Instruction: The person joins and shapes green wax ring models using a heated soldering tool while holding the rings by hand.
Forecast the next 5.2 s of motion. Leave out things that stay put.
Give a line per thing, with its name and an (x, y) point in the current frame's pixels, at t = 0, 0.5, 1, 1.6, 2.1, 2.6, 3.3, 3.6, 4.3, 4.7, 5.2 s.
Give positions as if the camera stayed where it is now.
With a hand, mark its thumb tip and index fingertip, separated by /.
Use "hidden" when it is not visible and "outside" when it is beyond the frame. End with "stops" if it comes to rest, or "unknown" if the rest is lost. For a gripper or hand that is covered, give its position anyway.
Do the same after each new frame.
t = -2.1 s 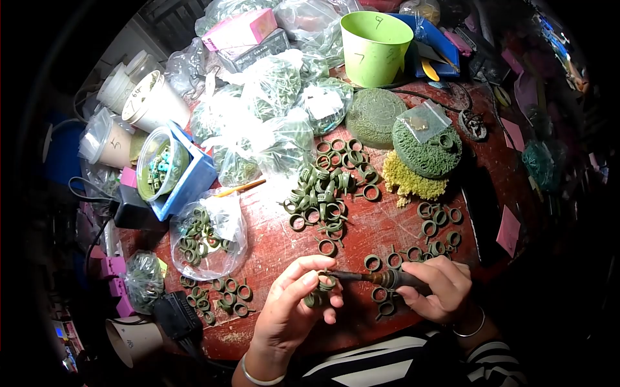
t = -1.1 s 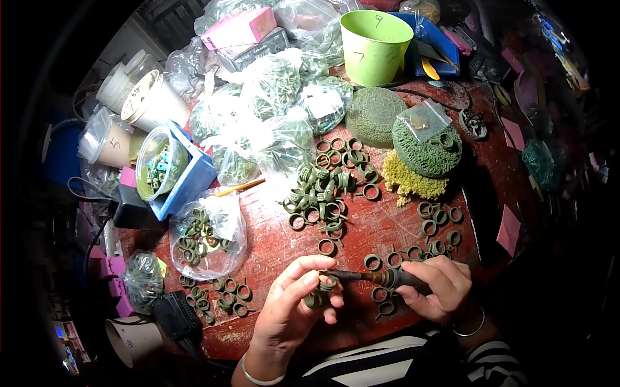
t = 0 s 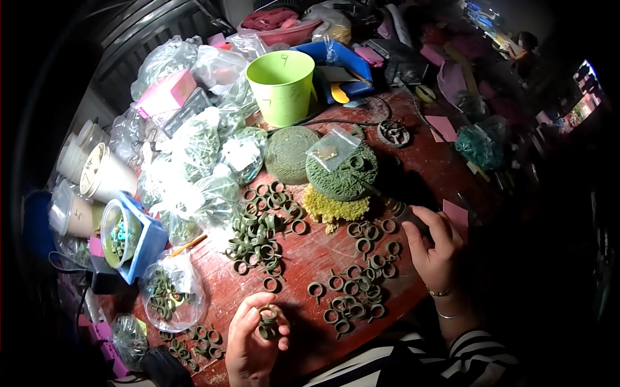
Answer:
soldering iron: (398, 209) (400, 206) (399, 206) (399, 207) (386, 251) (331, 300) stops
right hand: (407, 223)/(415, 207) (407, 218)/(417, 205) (408, 218)/(416, 205) (406, 218)/(415, 205) (389, 258)/(395, 237) (346, 308)/(346, 282) unknown

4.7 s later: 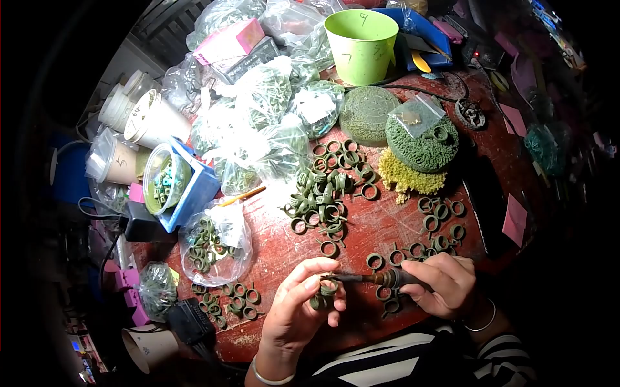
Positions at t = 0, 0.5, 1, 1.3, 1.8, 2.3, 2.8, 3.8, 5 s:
soldering iron: (390, 279) (390, 279) (398, 274) (402, 271) (395, 270) (408, 251) (464, 196) (395, 276) (365, 297)
bunch of green wax rings: (323, 293) (322, 293) (323, 291) (308, 296) (269, 306) (295, 299) stops
left hand: (310, 280)/(331, 262) (309, 279)/(331, 262) (312, 280)/(329, 261) (319, 301)/(312, 274) (286, 303)/(269, 292) (312, 302)/(297, 287) (311, 303)/(293, 287) (310, 302)/(297, 285) (315, 304)/(300, 286)

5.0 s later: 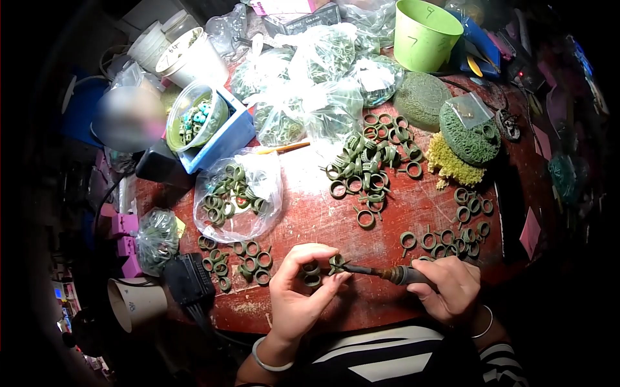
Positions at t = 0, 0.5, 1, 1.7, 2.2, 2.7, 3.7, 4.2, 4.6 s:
soldering iron: (398, 275) hidden hidden (399, 274) (410, 270) stops
bunch of green wax rings: (323, 270) (323, 270) (323, 269) (324, 270) (296, 268) (278, 272) stops
bunch of green wax rings: hidden hidden hidden hidden hidden hidden (224, 211) (216, 220) (207, 220)
left hand: (342, 275)/(333, 253) (340, 276)/(330, 253) (341, 276)/(331, 254) (342, 277)/(331, 254) (309, 272)/(299, 255) (293, 273)/(278, 258) (226, 213)/(222, 211) (205, 226)/(206, 217) (211, 218)/(203, 212)

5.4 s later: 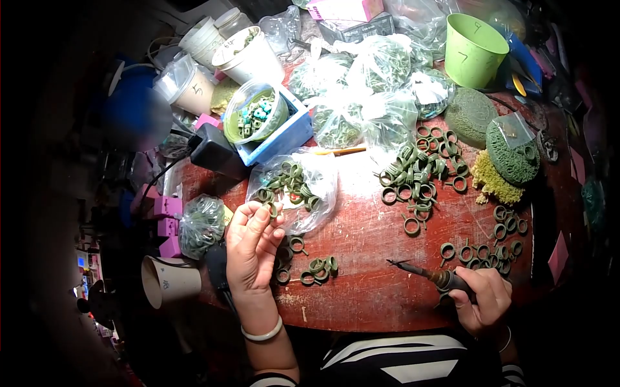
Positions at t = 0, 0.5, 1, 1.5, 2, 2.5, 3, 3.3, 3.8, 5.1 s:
soldering iron: (444, 280) (444, 279) (443, 280) (444, 280) (445, 281) (444, 281) (445, 280) (445, 280) (446, 280) (456, 270)
bunch of green wax rings: (270, 211) (264, 221) (269, 213) (267, 214) (277, 212) (279, 215) (277, 219) (270, 211) (269, 219) (394, 259)
left hand: (256, 209)/(262, 203) (273, 213)/(268, 214) (255, 211)/(265, 199) (253, 202)/(262, 195) (292, 205)/(288, 198) (272, 223)/(274, 198) (263, 217)/(273, 205) (248, 215)/(262, 208) (245, 213)/(267, 185) (388, 246)/(404, 228)
right hand: (447, 294)/(462, 267) (447, 294)/(462, 267) (447, 293)/(462, 267) (447, 293)/(462, 267) (448, 295)/(463, 268) (448, 294)/(462, 268) (449, 294)/(462, 268) (447, 294)/(462, 267) (448, 294)/(463, 267) (458, 283)/(475, 265)

